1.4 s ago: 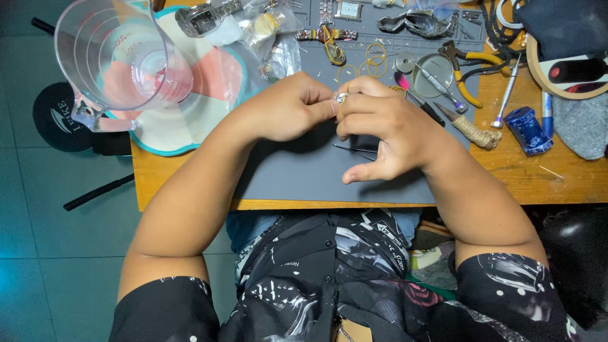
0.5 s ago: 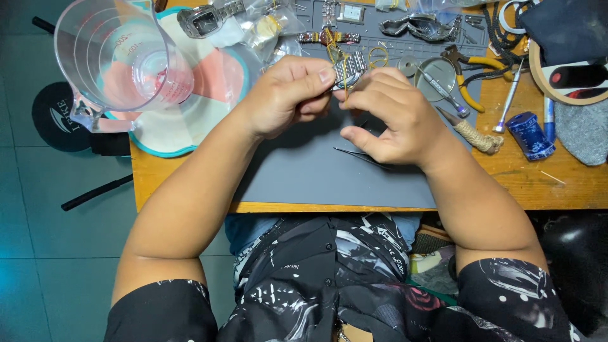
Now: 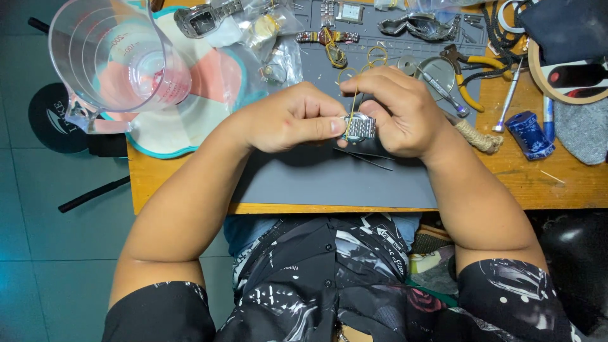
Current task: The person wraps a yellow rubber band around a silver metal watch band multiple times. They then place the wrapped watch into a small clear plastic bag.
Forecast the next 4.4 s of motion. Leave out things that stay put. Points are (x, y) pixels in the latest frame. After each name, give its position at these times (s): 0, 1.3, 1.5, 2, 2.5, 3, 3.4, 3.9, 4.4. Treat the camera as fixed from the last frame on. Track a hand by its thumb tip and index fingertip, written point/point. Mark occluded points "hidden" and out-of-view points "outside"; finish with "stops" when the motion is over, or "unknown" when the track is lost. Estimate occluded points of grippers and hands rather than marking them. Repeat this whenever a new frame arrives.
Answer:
silver metal wristwatch with black dial: (358, 127) (348, 137) (345, 155) (353, 189) (337, 141) (343, 110) (337, 104) (352, 123) (345, 112)
yellow rubber band: (352, 109) (370, 119) (375, 139) (363, 164) (359, 129) (367, 81) (366, 104) (375, 88) (375, 86)
left hand: (343, 129)/(340, 149) (330, 132)/(327, 156) (331, 148)/(327, 173) (344, 185)/(329, 200) (321, 136)/(320, 163) (334, 106)/(328, 136) (326, 100)/(325, 129) (348, 127)/(321, 137) (346, 117)/(336, 117)
right hand: (366, 101)/(346, 87) (504, 37)/(454, 93) (513, 65)/(430, 118) (393, 201)/(393, 164) (467, 56)/(422, 115) (501, 67)/(385, 61) (525, 44)/(434, 90) (507, 89)/(371, 54) (486, 99)/(366, 63)

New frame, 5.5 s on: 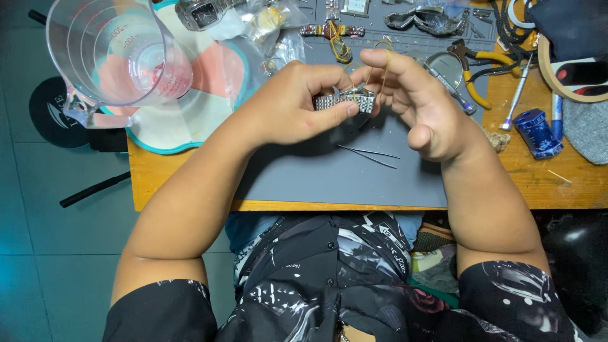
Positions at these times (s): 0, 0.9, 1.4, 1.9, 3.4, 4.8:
silver metal wristwatch with black dial: (350, 100) (346, 90) (350, 83) (348, 80) (355, 92) (359, 81)
yellow rubber band: (383, 79) (353, 85) (352, 91) (352, 88) (381, 97) (372, 84)
left hand: (353, 108)/(341, 109) (347, 97)/(343, 82) (355, 89)/(346, 91) (349, 84)/(351, 88) (344, 95)/(349, 98) (345, 89)/(345, 75)
right hand: (424, 139)/(365, 58) (346, 166)/(346, 102) (342, 161)/(357, 122) (342, 161)/(356, 121) (509, 79)/(369, 65) (436, 74)/(355, 71)

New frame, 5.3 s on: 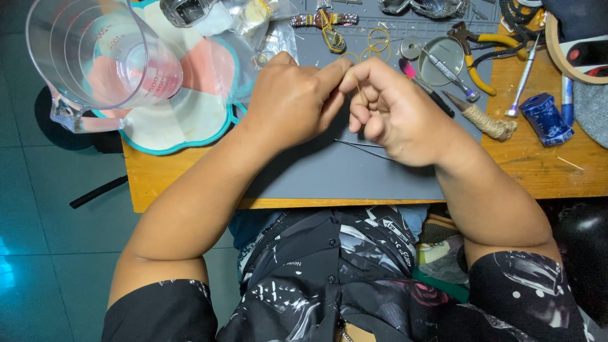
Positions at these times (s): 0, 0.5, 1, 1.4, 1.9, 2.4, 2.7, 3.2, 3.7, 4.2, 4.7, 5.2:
silver metal wristwatch with black dial: (344, 66) (335, 59) (331, 51) (333, 55) (329, 96) (341, 133) (342, 139) (353, 120) (352, 130) (348, 107) (351, 88) (350, 97)
yellow rubber band: (359, 87) (346, 68) (342, 59) (341, 56) (338, 93) (347, 126) (350, 132) (353, 122) (346, 127) (349, 103) (358, 93) (351, 97)
left hand: (342, 89)/(336, 80) (335, 66)/(334, 71) (332, 55)/(326, 68) (333, 59)/(314, 78) (334, 102)/(312, 111) (338, 141)/(340, 148) (342, 149)/(341, 154) (346, 125)/(368, 122) (338, 132)/(360, 136) (347, 112)/(356, 115) (345, 97)/(355, 97) (345, 105)/(352, 108)
right hand: (365, 125)/(343, 92) (353, 128)/(355, 101) (390, 88)/(357, 100) (399, 81)/(362, 96) (342, 124)/(369, 123) (361, 174)/(398, 128) (365, 219)/(365, 153) (347, 210)/(350, 149) (396, 102)/(368, 134) (435, 89)/(365, 106) (450, 95)/(367, 83) (498, 81)/(361, 85)

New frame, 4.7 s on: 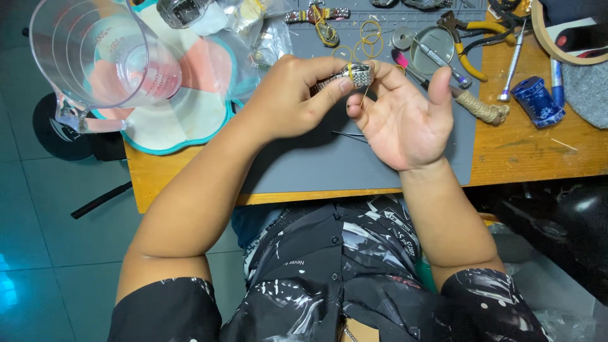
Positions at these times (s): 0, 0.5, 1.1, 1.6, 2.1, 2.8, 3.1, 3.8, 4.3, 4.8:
silver metal wristwatch with black dial: (351, 74) (351, 83) (356, 86) (348, 73) (341, 74) (346, 71) (347, 68) (342, 64) (376, 32) (368, 55)
yellow rubber band: (359, 78) (353, 81) (361, 83) (346, 75) (344, 73) (346, 67) (346, 65) (345, 67) (377, 38) (368, 63)
left hand: (346, 83)/(356, 83) (347, 91)/(353, 94) (345, 93)/(327, 97) (339, 79)/(330, 78) (341, 85)/(327, 84) (347, 73)/(337, 94) (348, 70)/(333, 92) (335, 53)/(327, 43) (349, 61)/(357, 34) (357, 75)/(349, 58)
right hand: (449, 74)/(367, 69) (495, 56)/(362, 69) (479, 51)/(364, 74) (368, 80)/(343, 66) (351, 63)/(344, 67) (338, 84)/(336, 52) (342, 83)/(339, 50) (348, 90)/(342, 50) (360, 77)/(404, 31) (353, 107)/(399, 58)

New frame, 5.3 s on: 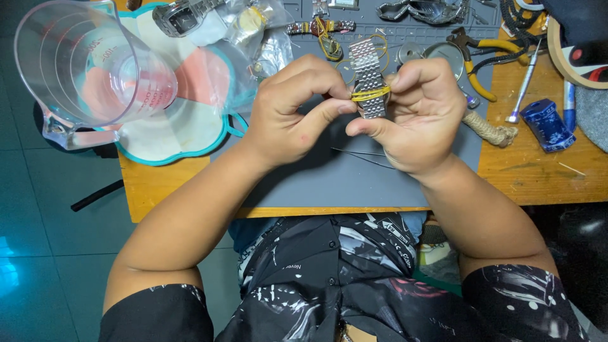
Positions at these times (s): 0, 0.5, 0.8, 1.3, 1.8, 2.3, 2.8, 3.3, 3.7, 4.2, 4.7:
silver metal wristwatch with black dial: (369, 84) (370, 81) (370, 79) (371, 80) (369, 79) (369, 74) (362, 70) (354, 67) (355, 70) (355, 75) (353, 76)
yellow rubber band: (371, 93) (371, 91) (371, 86) (371, 89) (369, 88) (367, 86) (359, 82) (352, 82) (352, 88) (352, 99) (354, 94)
left hand: (351, 99)/(346, 100) (346, 97)/(347, 101) (351, 96)/(346, 97) (352, 99)/(348, 94) (346, 96)/(344, 94) (352, 99)/(348, 86) (368, 117)/(348, 59) (356, 104)/(362, 68) (357, 106)/(364, 61) (347, 85)/(364, 103) (347, 94)/(361, 101)
right hand: (354, 133)/(402, 86) (351, 127)/(402, 86) (352, 125)/(403, 84) (351, 125)/(403, 83) (348, 122)/(400, 84) (351, 101)/(392, 89) (341, 98)/(376, 84) (354, 87)/(364, 72) (348, 95)/(363, 88) stops

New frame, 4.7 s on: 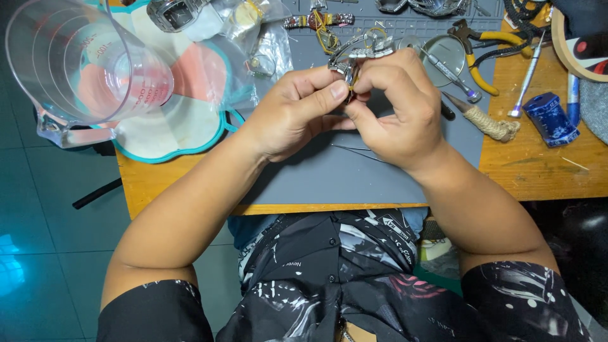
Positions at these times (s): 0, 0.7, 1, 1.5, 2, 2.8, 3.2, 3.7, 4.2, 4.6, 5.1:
silver metal wristwatch with black dial: (350, 70) (348, 68) (340, 67) (342, 81) (346, 87) (344, 87) (359, 92) (359, 79) stops
left hand: (343, 89)/(357, 95) (340, 86)/(355, 95) (339, 83)/(364, 80) (328, 74)/(363, 78) (334, 86)/(373, 75) (330, 81)/(371, 77) (341, 94)/(376, 98) (339, 80)/(348, 70) (341, 84)/(344, 82) stops
right hand: (345, 86)/(360, 86) (344, 87)/(355, 85) (342, 90)/(356, 74) (329, 101)/(361, 70) (338, 112)/(367, 86) (343, 116)/(365, 93) (351, 121)/(382, 95) (347, 110)/(380, 85) (341, 112)/(379, 81) (346, 108)/(382, 88) (349, 105)/(384, 85)

